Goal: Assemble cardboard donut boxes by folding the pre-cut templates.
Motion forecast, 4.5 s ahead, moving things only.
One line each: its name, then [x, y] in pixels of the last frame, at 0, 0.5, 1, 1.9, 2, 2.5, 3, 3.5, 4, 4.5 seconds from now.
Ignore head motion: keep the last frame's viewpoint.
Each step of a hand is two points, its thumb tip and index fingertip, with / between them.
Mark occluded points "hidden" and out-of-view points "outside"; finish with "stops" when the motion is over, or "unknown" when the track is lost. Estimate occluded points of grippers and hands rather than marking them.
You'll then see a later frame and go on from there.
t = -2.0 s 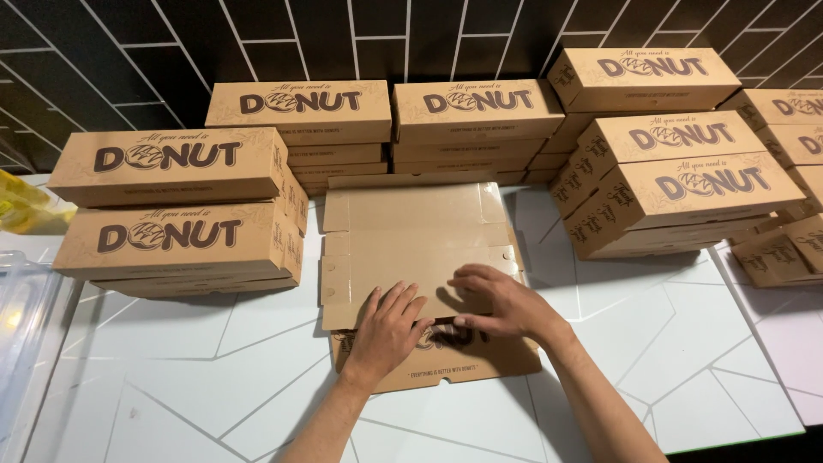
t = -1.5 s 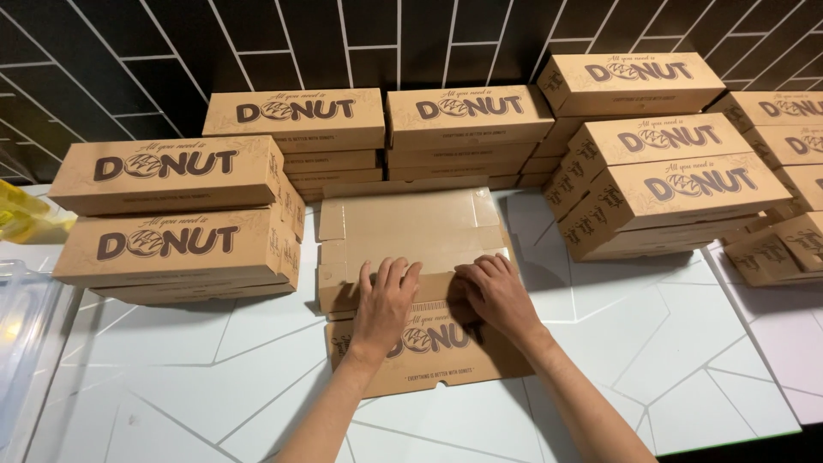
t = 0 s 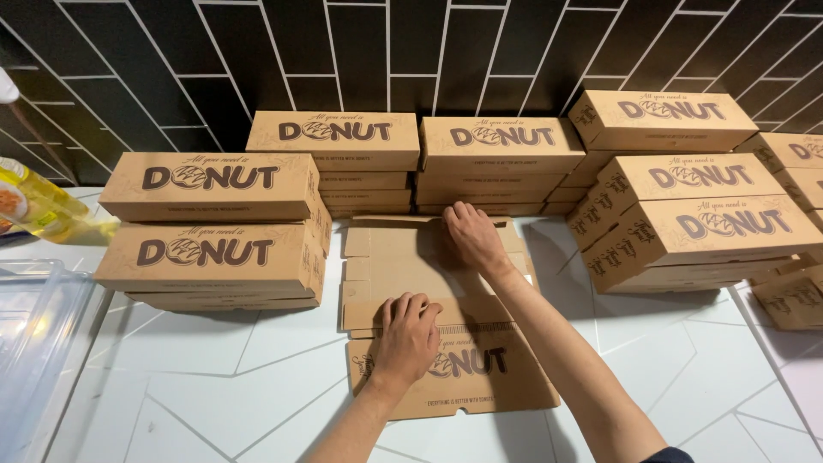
flat brown cardboard donut box template: [432, 277] [440, 266] stops
left hand: [431, 324]/[438, 313] [435, 319]/[435, 300] [429, 315]/[427, 283] [414, 304]/[394, 276] [437, 317]/[427, 285] [426, 311]/[416, 280] [392, 310]/[378, 279] [411, 314]/[407, 282] [423, 318]/[415, 288] [435, 325]/[432, 294]
right hand: [460, 225]/[451, 220] [466, 206]/[472, 196] [454, 316]/[460, 282] [466, 308]/[489, 276] [444, 322]/[457, 283] [452, 317]/[475, 282] [480, 306]/[505, 278] [468, 313]/[489, 281] [459, 318]/[467, 285] [450, 321]/[447, 292]

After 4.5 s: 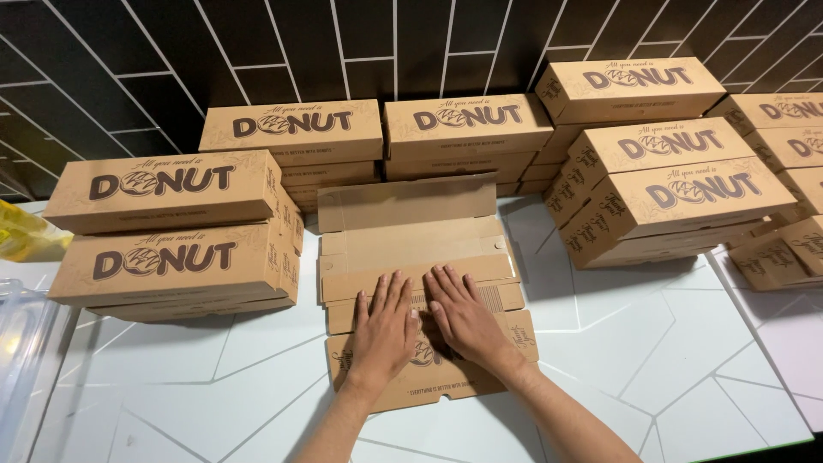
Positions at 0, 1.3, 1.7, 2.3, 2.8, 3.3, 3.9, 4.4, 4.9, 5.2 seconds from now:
left hand: [414, 311]/[411, 280] [415, 309]/[408, 279] [398, 303]/[379, 276] [404, 309]/[386, 276] [372, 304]/[352, 273] [365, 302]/[353, 273] [366, 306]/[349, 274] [377, 306]/[362, 277] [394, 312]/[380, 278] [406, 315]/[391, 279]
right hand: [431, 306]/[426, 277] [430, 310]/[430, 273] [433, 305]/[448, 269] [433, 308]/[442, 267] [457, 295]/[471, 261] [462, 292]/[476, 258] [458, 297]/[471, 263] [456, 301]/[467, 264] [445, 307]/[450, 268] [429, 317]/[434, 273]

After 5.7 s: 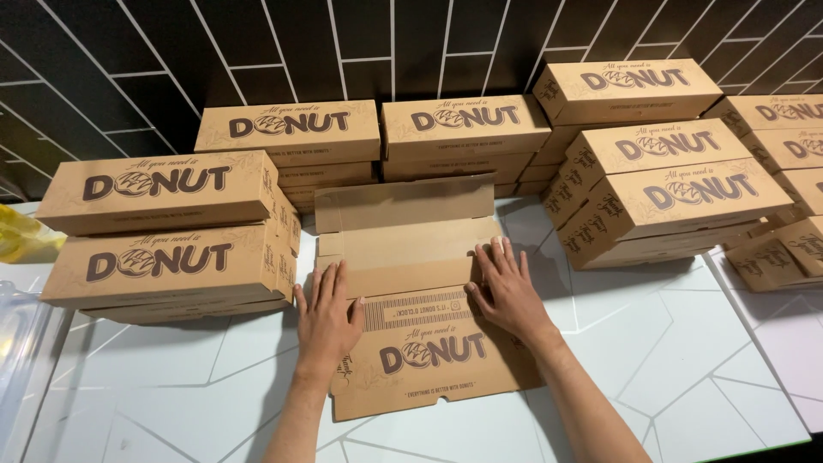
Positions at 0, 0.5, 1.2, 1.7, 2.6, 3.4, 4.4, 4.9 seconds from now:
left hand: [361, 302]/[344, 264] [364, 300]/[348, 294] [396, 300]/[388, 265] [399, 303]/[388, 272] [403, 295]/[396, 268] [413, 303]/[411, 272] [400, 300]/[383, 269] [368, 291]/[350, 264]
right hand: [465, 285]/[474, 248] [500, 297]/[492, 289] [470, 235]/[478, 197] [442, 290]/[447, 259] [427, 288]/[438, 256] [417, 309]/[414, 272] [431, 303]/[434, 262] [451, 284]/[471, 250]

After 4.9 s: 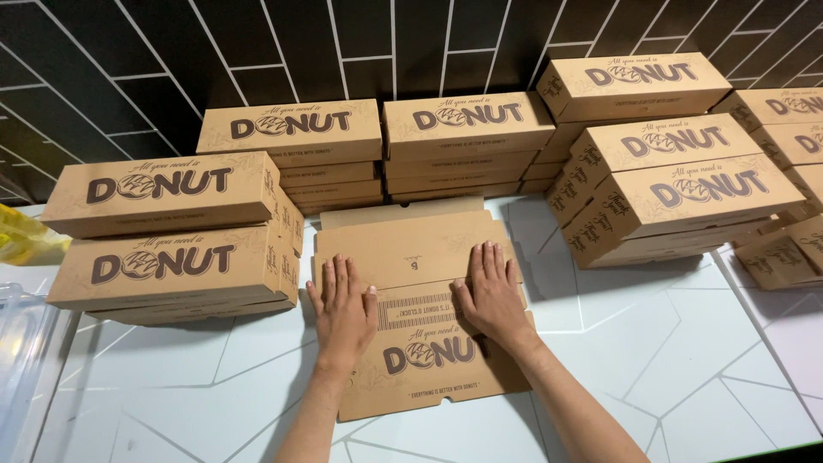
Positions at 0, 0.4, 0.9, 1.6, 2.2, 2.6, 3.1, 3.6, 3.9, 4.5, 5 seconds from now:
left hand: [371, 289]/[353, 262] [392, 292]/[383, 267] [421, 310]/[417, 277] [417, 309]/[415, 276] [415, 308]/[411, 274] [359, 289]/[343, 261] [383, 294]/[376, 265] [416, 309]/[416, 277] [358, 289]/[344, 261] [362, 290]/[349, 264] [400, 299]/[397, 272]
right hand: [454, 282]/[474, 247] [438, 293]/[443, 259] [419, 317]/[420, 275] [418, 317]/[417, 275] [417, 314]/[421, 272] [461, 274]/[479, 245] [442, 287]/[446, 255] [420, 311]/[419, 273] [468, 271]/[488, 243] [461, 276]/[475, 247] [436, 297]/[434, 263]

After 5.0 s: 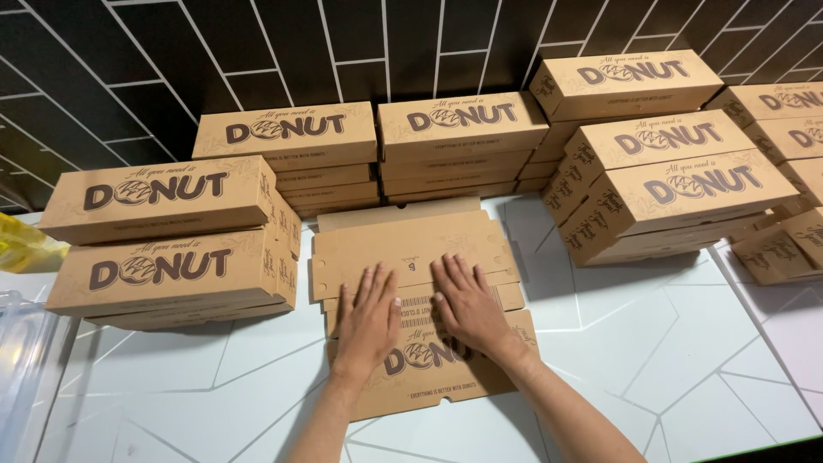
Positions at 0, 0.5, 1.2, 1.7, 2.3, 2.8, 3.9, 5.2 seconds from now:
flat brown cardboard donut box template: [411, 255] [412, 254] [409, 250] [413, 249] [414, 283] [410, 287] [400, 303] [406, 317]
left hand: [399, 300]/[396, 273] [414, 307]/[412, 278] [363, 287]/[330, 261] [346, 280]/[321, 246] [268, 290]/[333, 285] [272, 291]/[277, 277] [428, 290]/[418, 252] [442, 266]/[445, 236]
right hand: [435, 296]/[432, 263] [419, 313]/[413, 277] [472, 241]/[495, 220] [506, 239]/[509, 230] [515, 244]/[489, 248] [463, 243]/[472, 221] [480, 218]/[475, 214] [473, 242]/[478, 208]

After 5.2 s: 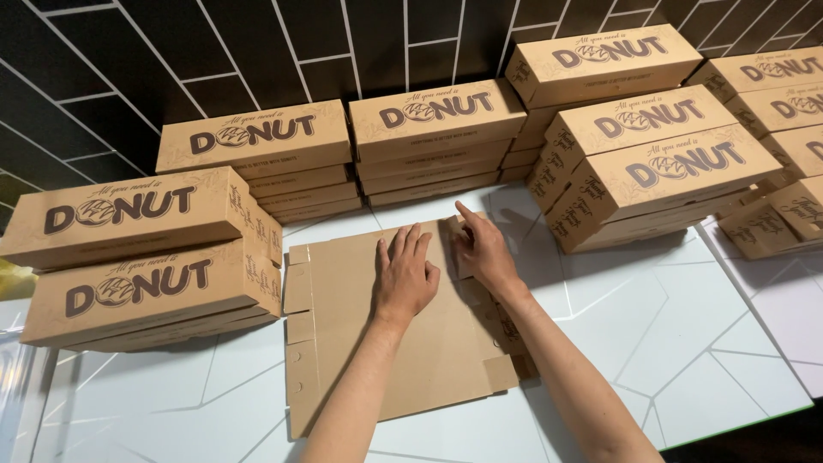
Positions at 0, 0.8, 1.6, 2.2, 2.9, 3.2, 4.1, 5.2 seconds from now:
left hand: [428, 269]/[429, 238] [431, 271]/[441, 237] [434, 272]/[439, 243] [436, 268]/[441, 226] [442, 270]/[447, 243] [438, 264]/[445, 241] [438, 267]/[444, 250] [436, 266]/[443, 234]
right hand: [458, 241]/[461, 206] [458, 249]/[448, 236] [445, 255]/[437, 230] [445, 248]/[440, 240] [458, 244]/[452, 245] [445, 252]/[442, 241] [448, 253]/[440, 230] [448, 249]/[440, 242]

